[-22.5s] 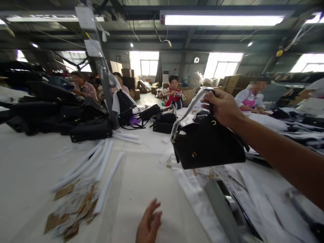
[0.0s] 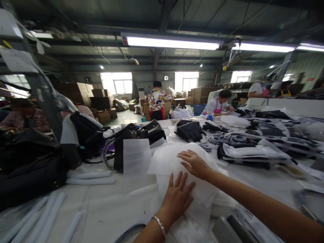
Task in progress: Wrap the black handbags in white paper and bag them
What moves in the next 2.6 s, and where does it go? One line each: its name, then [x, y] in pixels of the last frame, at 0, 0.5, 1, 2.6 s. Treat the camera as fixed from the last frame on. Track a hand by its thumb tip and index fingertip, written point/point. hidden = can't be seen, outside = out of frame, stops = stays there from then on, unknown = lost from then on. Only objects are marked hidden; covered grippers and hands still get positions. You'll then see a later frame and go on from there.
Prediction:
black handbag with gold clasp: [133, 239] [133, 239] hidden outside
single white paper sheet: [137, 156] [135, 162] [113, 162] hidden
left hand: [193, 198]/[196, 183] [194, 215]/[200, 199] unknown
right hand: [181, 163]/[175, 157] [142, 152]/[145, 148] [137, 159]/[137, 161] unknown

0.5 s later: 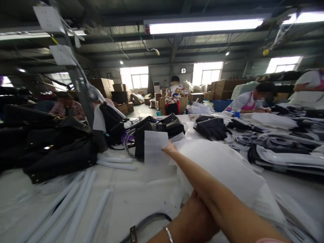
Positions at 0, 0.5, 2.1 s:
black handbag with gold clasp: [147, 238] hidden outside
right hand: [162, 144]/[165, 141] [164, 150]/[163, 152] unknown

